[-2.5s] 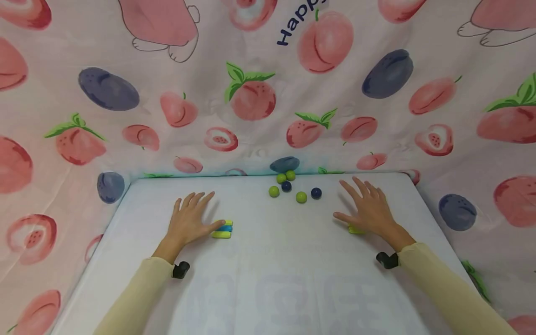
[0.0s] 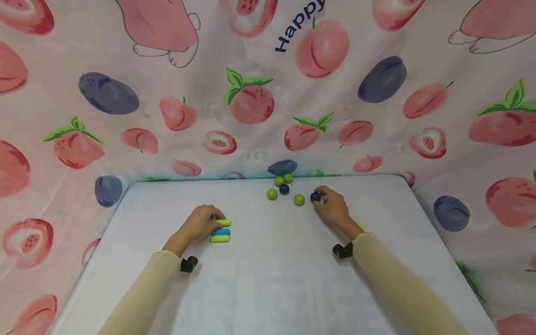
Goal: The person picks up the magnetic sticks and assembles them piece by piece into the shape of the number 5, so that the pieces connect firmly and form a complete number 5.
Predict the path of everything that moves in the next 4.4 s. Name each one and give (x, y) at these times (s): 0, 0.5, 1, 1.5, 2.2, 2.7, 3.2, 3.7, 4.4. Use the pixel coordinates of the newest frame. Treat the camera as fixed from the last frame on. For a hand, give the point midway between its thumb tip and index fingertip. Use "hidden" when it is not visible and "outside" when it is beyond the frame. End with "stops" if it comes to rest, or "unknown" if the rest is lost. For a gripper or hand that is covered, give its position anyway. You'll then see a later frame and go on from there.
yellow-green magnetic stick: (223, 222) (228, 222) (236, 220) (251, 218) (273, 220) (281, 220) (287, 221) stops
dark blue magnetic ball: (316, 197) (312, 206) (305, 215) (303, 218) stops
left hand: (225, 222) (230, 221) (240, 221) (255, 219) (276, 220) (283, 221) (289, 221) (289, 220) (282, 209)
right hand: (316, 197) (313, 206) (307, 215) (303, 218) stops

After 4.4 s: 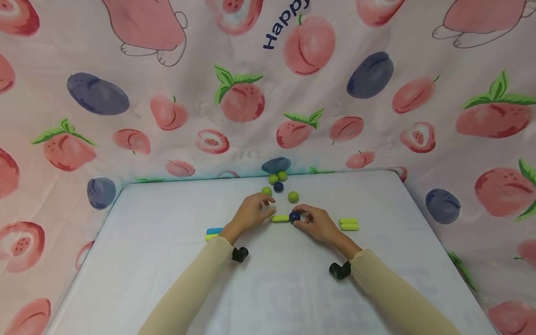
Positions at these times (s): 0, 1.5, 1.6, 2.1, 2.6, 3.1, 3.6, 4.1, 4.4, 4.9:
green magnetic ball: (266, 192) (266, 192) (266, 192) (261, 194) (261, 195) (263, 200) (267, 211) stops
left hand: (277, 206) (269, 191) (268, 191) (265, 194) (264, 195) (265, 200) (269, 210) stops

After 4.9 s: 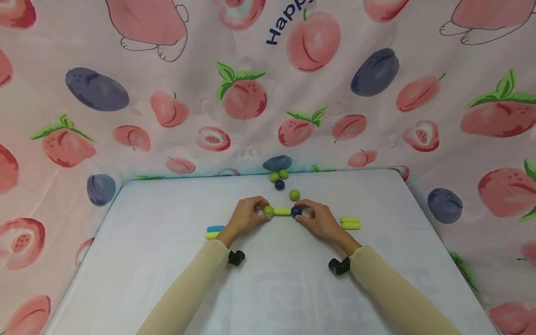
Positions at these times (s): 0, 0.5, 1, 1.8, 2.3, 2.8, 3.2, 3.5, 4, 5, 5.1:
light blue magnetic stick: (215, 229) (215, 229) (215, 229) hidden hidden (218, 227) (218, 225) (219, 223) (220, 221) (239, 221) (241, 222)
left hand: (272, 211) (272, 210) (271, 207) (247, 213) (230, 221) (221, 224) (223, 225) (224, 223) (225, 222) (243, 221) (246, 222)

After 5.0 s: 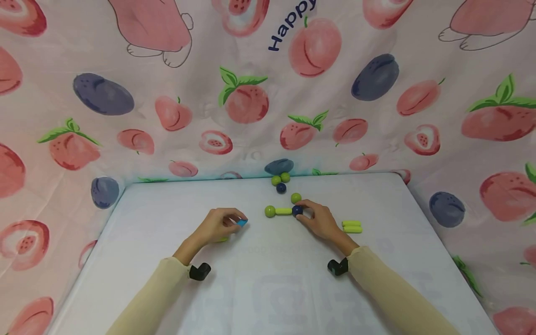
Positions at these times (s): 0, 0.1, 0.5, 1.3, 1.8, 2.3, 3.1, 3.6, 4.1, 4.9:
light blue magnetic stick: (241, 223) (243, 224) (254, 225) (268, 222) (270, 221) (270, 221) (270, 223) stops
left hand: (245, 224) (247, 225) (258, 225) (272, 223) (274, 223) (274, 223) (275, 225) (275, 225) (273, 224) (269, 216)

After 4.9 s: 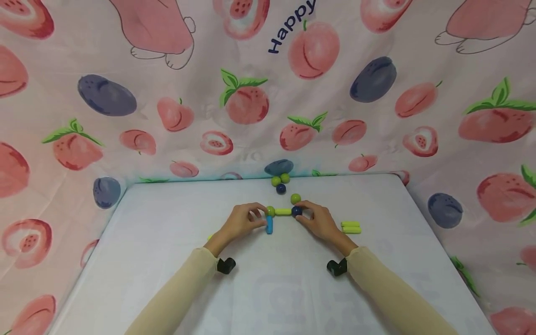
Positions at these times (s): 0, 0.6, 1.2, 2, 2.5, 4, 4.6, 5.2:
green magnetic ball: (296, 198) (296, 198) (296, 198) (296, 198) (295, 199) (270, 202) (263, 219) (263, 229)
left hand: (268, 216) (272, 202) (288, 193) (301, 196) (298, 199) (274, 203) (266, 218) (266, 230)

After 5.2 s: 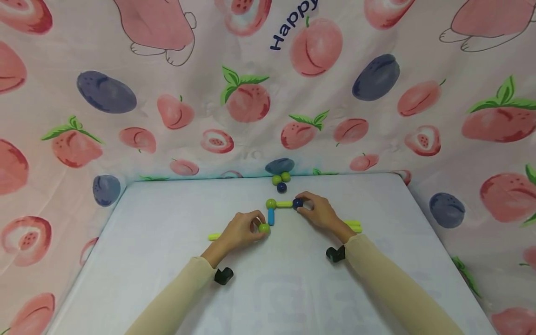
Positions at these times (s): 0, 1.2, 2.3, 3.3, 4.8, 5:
right hand: (298, 203) (296, 201) (272, 216) (271, 216) (274, 215) (279, 214)

